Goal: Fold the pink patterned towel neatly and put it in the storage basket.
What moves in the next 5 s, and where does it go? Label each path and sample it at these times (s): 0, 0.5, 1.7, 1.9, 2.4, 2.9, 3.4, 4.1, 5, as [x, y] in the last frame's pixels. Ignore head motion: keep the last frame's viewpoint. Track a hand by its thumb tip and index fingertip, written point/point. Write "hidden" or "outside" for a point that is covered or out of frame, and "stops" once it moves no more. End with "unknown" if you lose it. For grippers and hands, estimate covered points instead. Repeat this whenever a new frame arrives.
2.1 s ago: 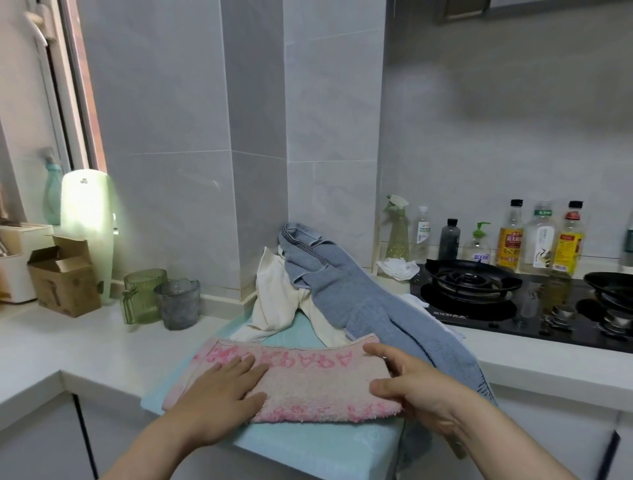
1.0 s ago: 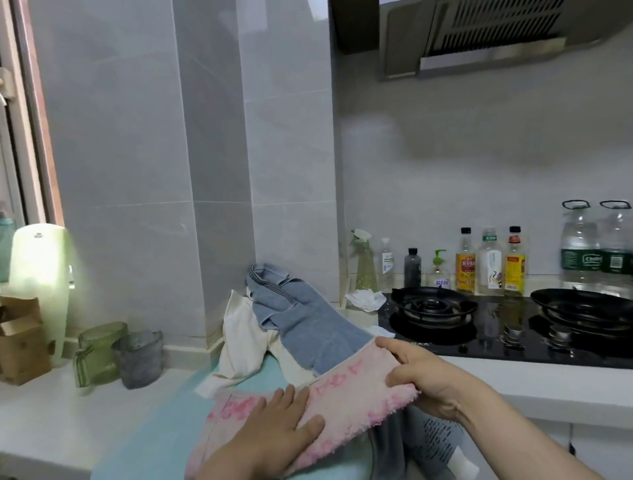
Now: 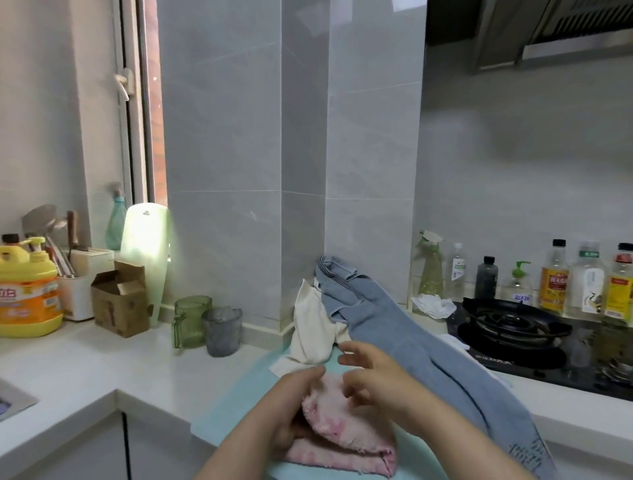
pink and white patterned towel: [346, 430] [324, 409] [341, 417] [338, 421] [344, 425] [334, 420] [363, 435] [343, 398] [346, 404]
left hand: [328, 372]/[336, 389] [292, 397]/[303, 380] [314, 413]/[311, 362] [314, 371]/[323, 347] [334, 407]/[335, 379] [330, 368]/[325, 326] [335, 376]/[335, 365] [315, 353]/[310, 347] [315, 401]/[322, 376]
right hand: [343, 383]/[335, 351] [362, 429]/[360, 390] [376, 448]/[364, 409] [373, 405]/[366, 381] [364, 412]/[371, 391] [378, 421]/[343, 380] [396, 387]/[395, 392] [374, 361]/[371, 355] [378, 399]/[369, 376]

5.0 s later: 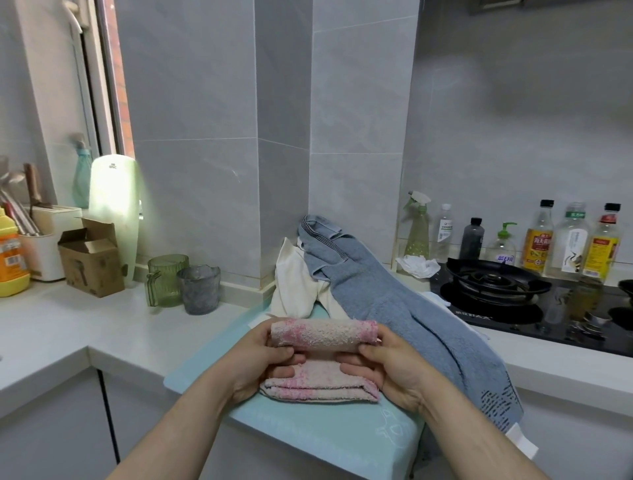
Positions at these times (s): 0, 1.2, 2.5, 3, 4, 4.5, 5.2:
pink and white patterned towel: [322, 356] [323, 373] [323, 376] [317, 377] [319, 335] stops
left hand: [292, 354]/[300, 331] [286, 370]/[294, 367] [297, 362]/[294, 351] [288, 379]/[285, 348] [292, 327]/[293, 309] [294, 327]/[289, 303] [290, 326]/[289, 308]
right hand: [355, 351]/[347, 330] [349, 369]/[346, 357] [347, 366]/[352, 341] [347, 379]/[352, 350] [347, 327]/[347, 313] [345, 329]/[350, 303] [347, 334]/[347, 312]

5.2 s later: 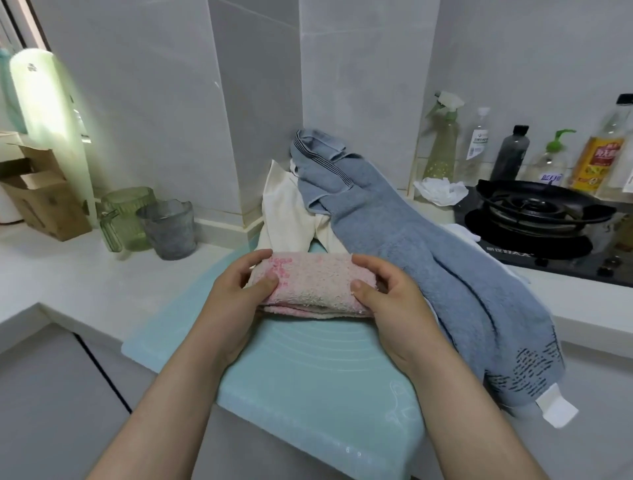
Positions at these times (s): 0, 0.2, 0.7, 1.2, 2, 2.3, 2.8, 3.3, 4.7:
pink and white patterned towel: [314, 284] [315, 283] [312, 281] [317, 270] [449, 182] outside outside outside outside
left hand: [276, 276]/[275, 254] [289, 288]/[280, 255] [278, 287]/[274, 258] [286, 286]/[281, 258] [412, 202]/[398, 172] [588, 183]/[566, 140] outside outside outside
right hand: [350, 285]/[349, 258] [351, 284]/[351, 256] [343, 299]/[349, 261] [337, 263]/[349, 268] [505, 198]/[500, 154] outside outside unknown

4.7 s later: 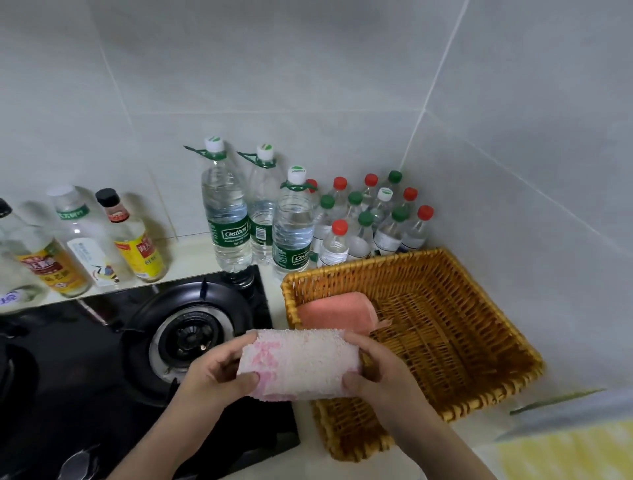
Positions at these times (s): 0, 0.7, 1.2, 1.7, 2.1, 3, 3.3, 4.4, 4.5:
pink and white patterned towel: [300, 364] [379, 344] [378, 354] [369, 352] [365, 349] [369, 348] [364, 350] [355, 357] [355, 357]
left hand: [265, 387]/[266, 341] [343, 366]/[336, 331] [353, 372]/[338, 346] [338, 358]/[310, 337] [352, 359]/[315, 336] [338, 334]/[313, 313] [340, 333]/[318, 314] [339, 333]/[338, 317] [315, 362]/[315, 342]
right hand: [340, 379]/[338, 336] [404, 346]/[389, 316] [406, 362]/[390, 333] [390, 362]/[375, 338] [380, 354]/[374, 341] [378, 328]/[369, 317] [364, 343]/[352, 311] [375, 300]/[362, 297] [373, 304]/[361, 303]

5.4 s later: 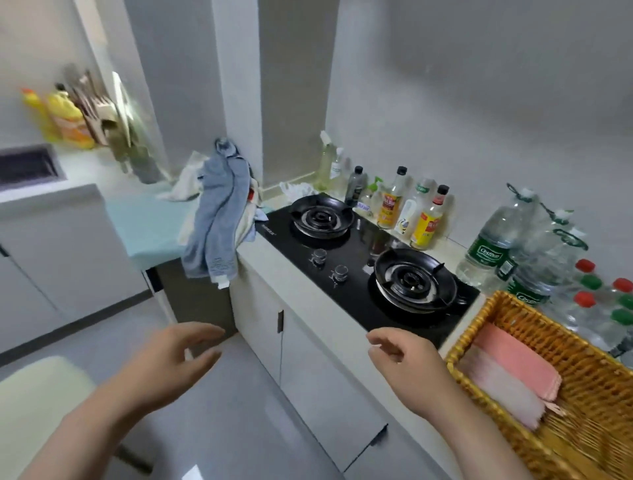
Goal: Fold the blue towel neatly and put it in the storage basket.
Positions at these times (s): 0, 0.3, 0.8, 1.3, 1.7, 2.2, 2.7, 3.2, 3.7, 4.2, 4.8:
blue towel: [218, 210] [218, 210] [218, 210] [218, 210] [218, 210] [218, 210] [218, 210] [227, 208] [225, 205] [214, 203] [142, 188]
left hand: [220, 353]/[229, 333] [119, 358]/[130, 333] [65, 332]/[75, 313] [106, 225]/[112, 218] [115, 185]/[117, 181] [127, 154]/[129, 149] [180, 151]/[183, 145] [231, 162]/[240, 155] [232, 157]/[226, 157] [214, 137]/[211, 141] [139, 132]/[134, 145]
right hand: [370, 349]/[362, 338] [287, 343]/[280, 332] [212, 305]/[206, 298] [199, 221]/[196, 218] [191, 185]/[190, 183] [191, 167]/[193, 166] [211, 178]/[214, 179] [242, 199]/[245, 199] [237, 189]/[241, 189] [222, 186]/[223, 197] [159, 148]/[164, 147]

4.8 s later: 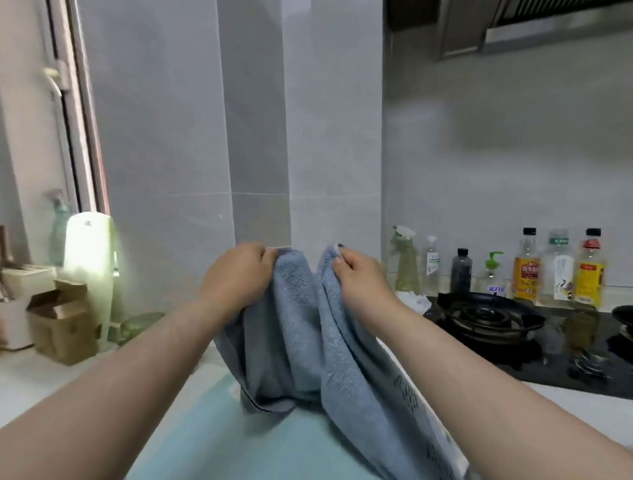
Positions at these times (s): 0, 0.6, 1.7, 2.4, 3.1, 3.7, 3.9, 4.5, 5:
blue towel: [321, 356] [326, 418] [321, 408] [303, 415] [302, 422] [324, 414] [325, 412] [304, 389] [292, 411]
left hand: [274, 245]/[262, 273] [265, 408]/[262, 412] [296, 385]/[296, 344] [302, 385]/[295, 373] [310, 389]/[298, 377] [288, 401]/[288, 385] [291, 401]/[288, 386] [197, 350]/[205, 341] [210, 360]/[213, 353]
right hand: [336, 258]/[326, 259] [379, 404]/[386, 417] [344, 374]/[343, 362] [316, 384]/[304, 370] [314, 406]/[288, 391] [315, 370]/[317, 377] [317, 378]/[313, 363] [417, 340]/[404, 337] [362, 385]/[369, 386]

